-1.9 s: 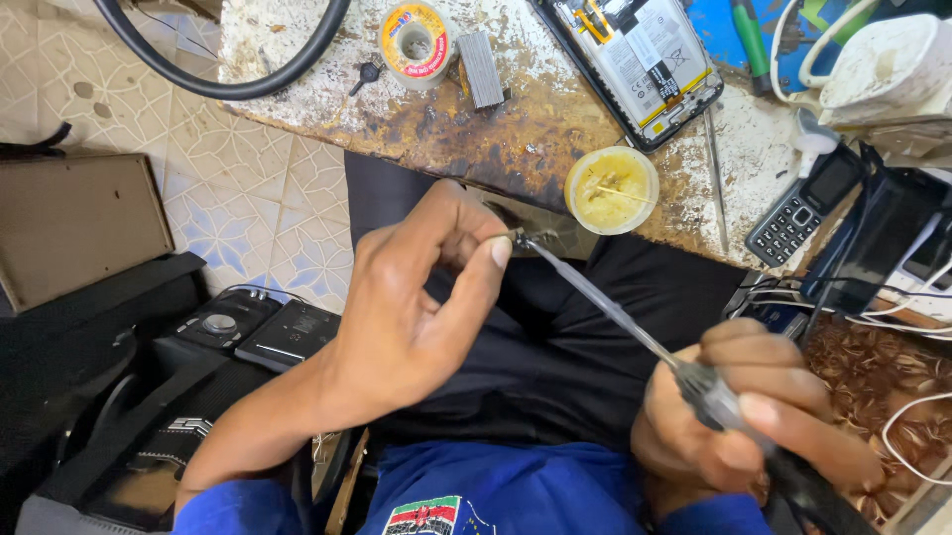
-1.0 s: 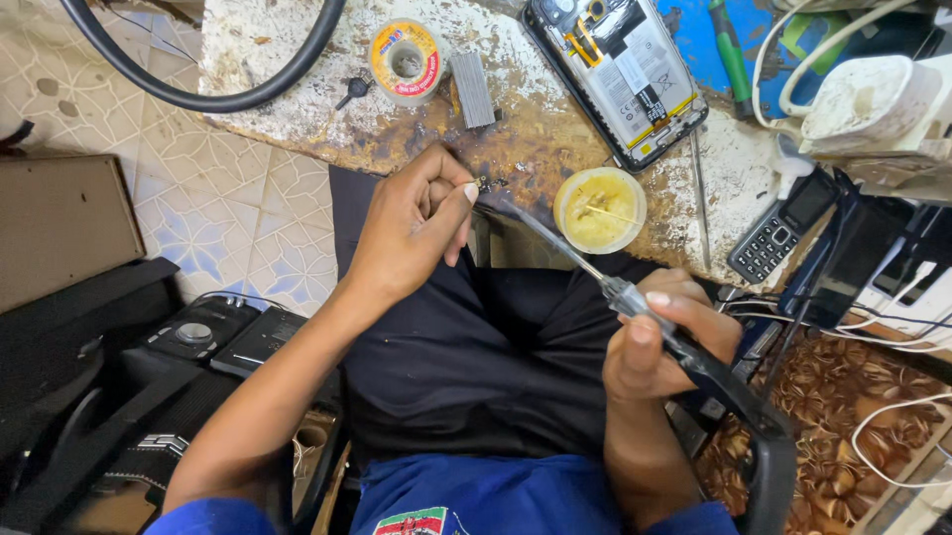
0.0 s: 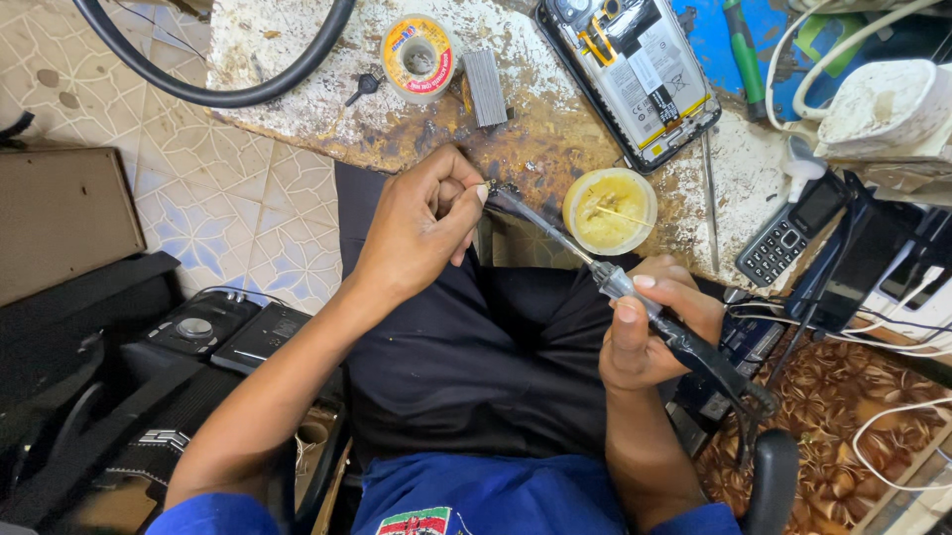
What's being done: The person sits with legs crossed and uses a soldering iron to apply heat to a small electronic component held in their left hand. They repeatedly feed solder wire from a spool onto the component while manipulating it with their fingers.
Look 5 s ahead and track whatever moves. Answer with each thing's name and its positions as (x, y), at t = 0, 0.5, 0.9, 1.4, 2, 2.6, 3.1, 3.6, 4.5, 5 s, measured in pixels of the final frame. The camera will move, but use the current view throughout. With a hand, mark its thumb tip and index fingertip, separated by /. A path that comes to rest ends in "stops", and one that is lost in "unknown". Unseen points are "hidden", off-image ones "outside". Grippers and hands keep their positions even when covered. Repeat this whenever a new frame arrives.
soldering iron: (620, 287) (620, 287) (621, 283) (623, 282) (632, 322) (713, 382) (620, 306) (601, 295) (583, 296) (576, 293)
left hand: (478, 194)/(484, 204) (479, 193)/(485, 203) (480, 191)/(485, 204) (480, 191)/(485, 204) (485, 206)/(492, 214) (480, 182)/(471, 199) (472, 192)/(480, 195) (475, 192)/(482, 196) (475, 192)/(478, 200) (466, 195)/(464, 204)
right hand: (630, 305)/(650, 290) (631, 306)/(651, 291) (631, 299)/(654, 289) (634, 297)/(657, 287) (641, 360)/(666, 335) (746, 426)/(755, 398) (626, 340)/(656, 317) (603, 321)/(630, 300) (574, 321)/(604, 303) (567, 323)/(596, 298)

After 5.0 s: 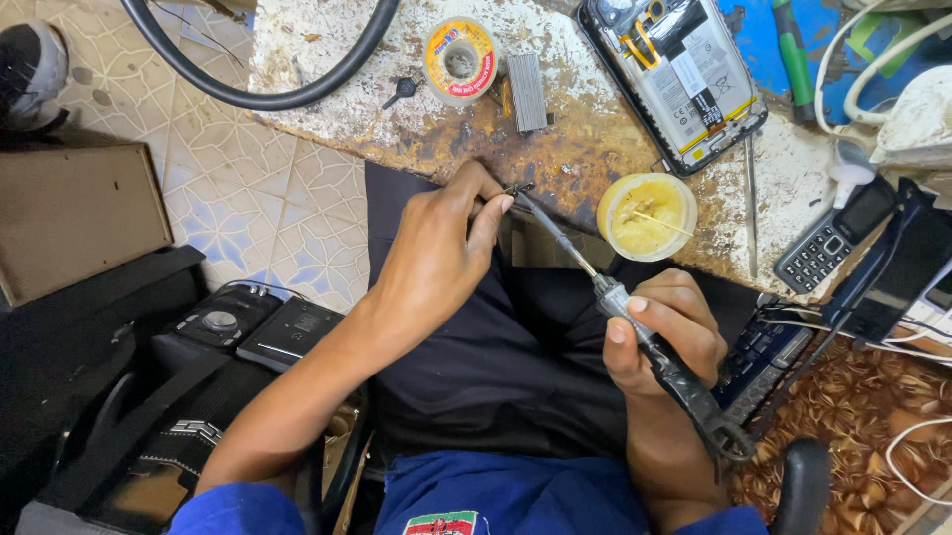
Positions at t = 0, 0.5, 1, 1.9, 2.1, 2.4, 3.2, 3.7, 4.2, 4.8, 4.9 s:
soldering iron: (614, 299) (610, 301) (615, 318) (748, 430) (751, 417) (709, 382) (646, 311) (644, 306) (679, 358) (705, 391) (698, 384)
small circuit board: (518, 189) (514, 188) (521, 193) (520, 178) (518, 184) (527, 184) (529, 187) (528, 186) (542, 199) (524, 193) (526, 195)
left hand: (502, 197)/(499, 207) (498, 196)/(493, 205) (508, 201)/(505, 218) (511, 183)/(505, 198) (514, 184)/(508, 196) (515, 187)/(506, 201) (515, 192)/(519, 204) (513, 192)/(518, 204) (529, 205)/(517, 224) (513, 195)/(504, 210) (513, 199)/(505, 211)
right hand: (606, 329)/(635, 304) (602, 328)/(627, 305) (605, 350)/(628, 327) (772, 490)/(790, 440) (778, 479)/(802, 440) (733, 430)/(751, 407) (648, 342)/(674, 323) (642, 335)/(669, 318) (696, 393)/(716, 378) (726, 439)/(749, 422) (718, 429)/(744, 412)

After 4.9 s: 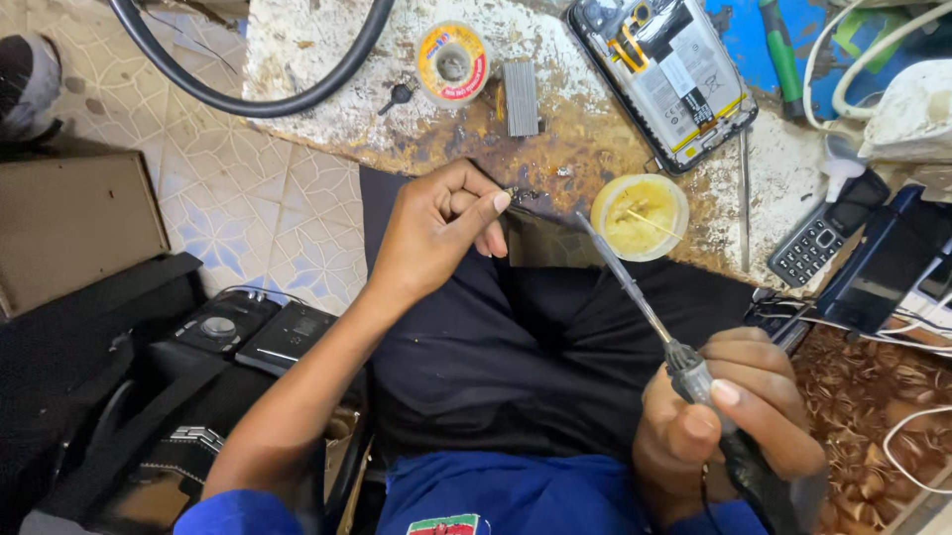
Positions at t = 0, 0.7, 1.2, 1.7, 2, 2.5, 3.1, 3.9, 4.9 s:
soldering iron: (692, 379) (667, 335) (624, 306) (614, 287) (613, 286) (611, 285) (613, 284) (615, 284) (648, 310)
small circuit board: (519, 195) (508, 190) (507, 186) (503, 185) (504, 184) (504, 184) (503, 185) (502, 183) (518, 195)
left hand: (506, 198)/(498, 210) (494, 198)/(486, 212) (498, 191)/(474, 208) (494, 189)/(470, 207) (493, 188)/(469, 206) (494, 188)/(470, 206) (491, 189)/(471, 206) (492, 193)/(473, 207) (501, 209)/(497, 230)
right hand: (712, 423)/(737, 406) (690, 366)/(714, 353) (627, 331)/(645, 313) (620, 311)/(638, 290) (623, 311)/(641, 290) (618, 312)/(636, 291) (623, 307)/(637, 289) (626, 306)/(640, 287) (674, 328)/(694, 320)

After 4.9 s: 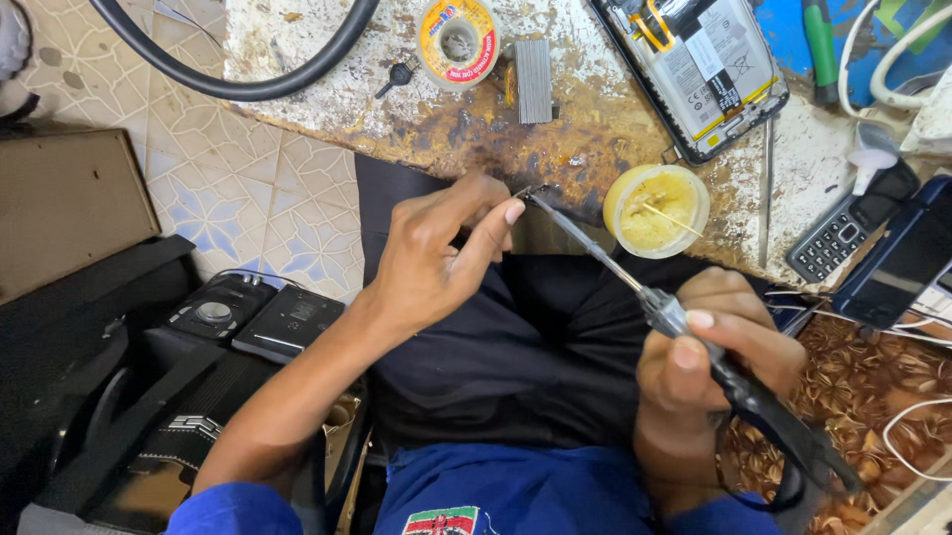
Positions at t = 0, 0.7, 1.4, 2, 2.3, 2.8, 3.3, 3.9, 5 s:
soldering iron: (668, 315) (774, 420) (745, 359) (749, 360) (747, 358) (742, 349) (737, 344) (688, 289) (663, 224)
small circuit board: (530, 192) (511, 167) (512, 195) (534, 280) (517, 188) (510, 145) stops
solder wire spool with orange label: (457, 43) (457, 43) (457, 43) (457, 43) (457, 43) (457, 43) (457, 43) (450, 147) (473, 156)
left hand: (512, 208)/(507, 228) (501, 175)/(491, 195) (510, 213)/(490, 201) (506, 301)/(507, 304) (513, 200)/(506, 204) (474, 152)/(456, 148) (444, 92)/outside (460, 170)/(449, 96) (498, 157)/(488, 124)
right hand: (696, 337)/(716, 326) (813, 473)/(806, 416) (787, 397)/(799, 376) (794, 405)/(801, 376) (790, 398)/(797, 374) (785, 390)/(796, 365) (784, 380)/(790, 362) (719, 315)/(738, 300) (691, 233)/(704, 221)

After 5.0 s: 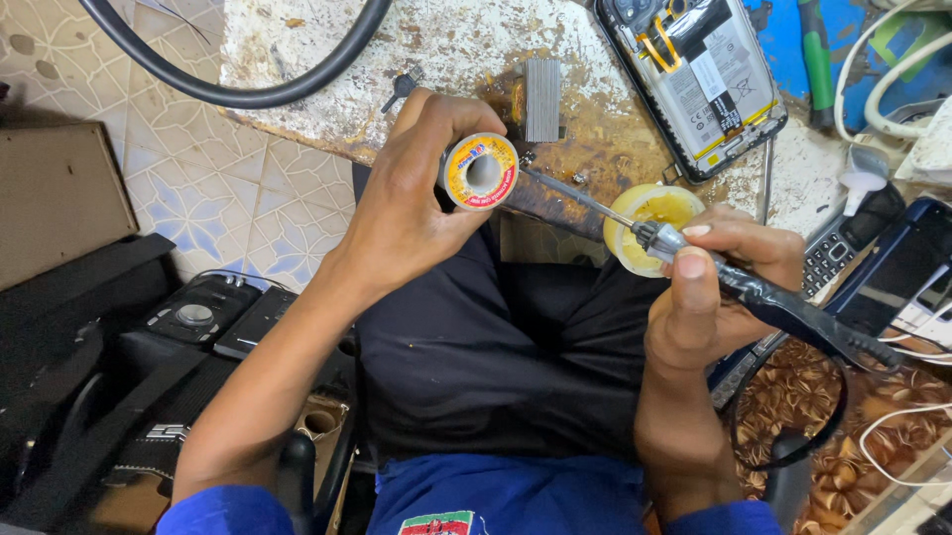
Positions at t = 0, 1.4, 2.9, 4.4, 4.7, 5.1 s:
soldering iron: (668, 244) (665, 245) (749, 315) (665, 285) stops
small circuit board: (522, 159) (522, 159) (516, 172) (522, 189) stops
solder wire spool with orange label: (479, 171) (485, 171) (485, 29) stops
left hand: (505, 172)/(496, 140) (514, 169)/(502, 149) (499, 190)/(490, 176) (507, 199)/(510, 197) (504, 200)/(516, 187) (499, 202)/(516, 185)
right hand: (697, 255)/(708, 241) (692, 255)/(704, 242) (792, 336)/(791, 316) (695, 307)/(706, 290) (689, 301)/(703, 289) (688, 300)/(704, 289)

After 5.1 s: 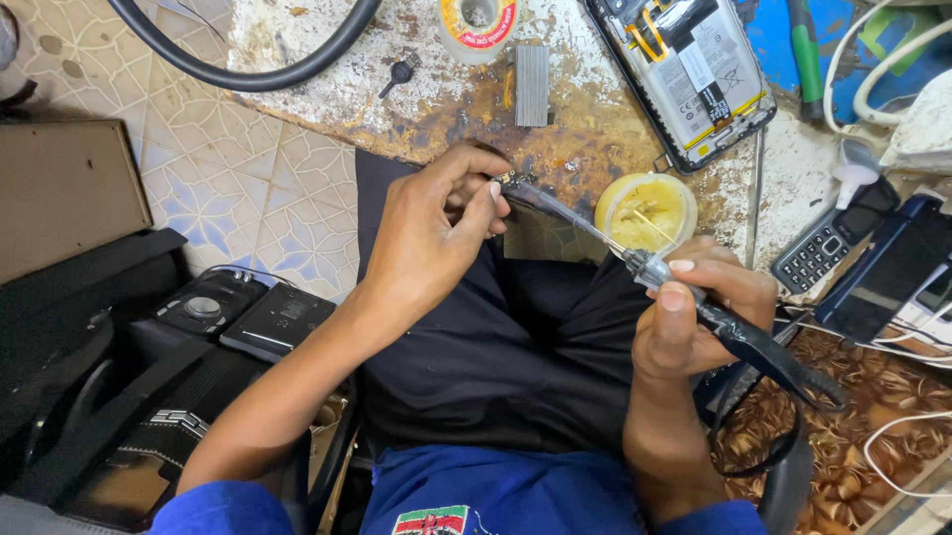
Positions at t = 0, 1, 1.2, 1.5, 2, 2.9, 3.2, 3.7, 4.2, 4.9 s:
soldering iron: (652, 270) (650, 271) (649, 271) (649, 271) (653, 277) (649, 278) (715, 378) (761, 395) (696, 327) (670, 307)
small circuit board: (515, 178) (514, 179) (515, 179) (516, 178) (516, 181) (518, 181) (541, 218) (513, 178) (509, 176) (507, 167)
left hand: (492, 188)/(509, 172) (489, 184)/(507, 174) (488, 185)/(510, 173) (490, 179)/(509, 175) (492, 183)/(509, 178) (493, 184)/(510, 179) (514, 228)/(528, 216) (499, 177)/(496, 185) (490, 177)/(493, 180) (482, 175)/(490, 159)
right hand: (674, 285)/(692, 275) (675, 286)/(692, 277) (673, 287)/(692, 275) (672, 290)/(687, 276) (677, 294)/(688, 280) (667, 293)/(684, 283) (766, 424)/(764, 394) (807, 441)/(798, 407) (730, 353)/(747, 348) (692, 337)/(712, 316)

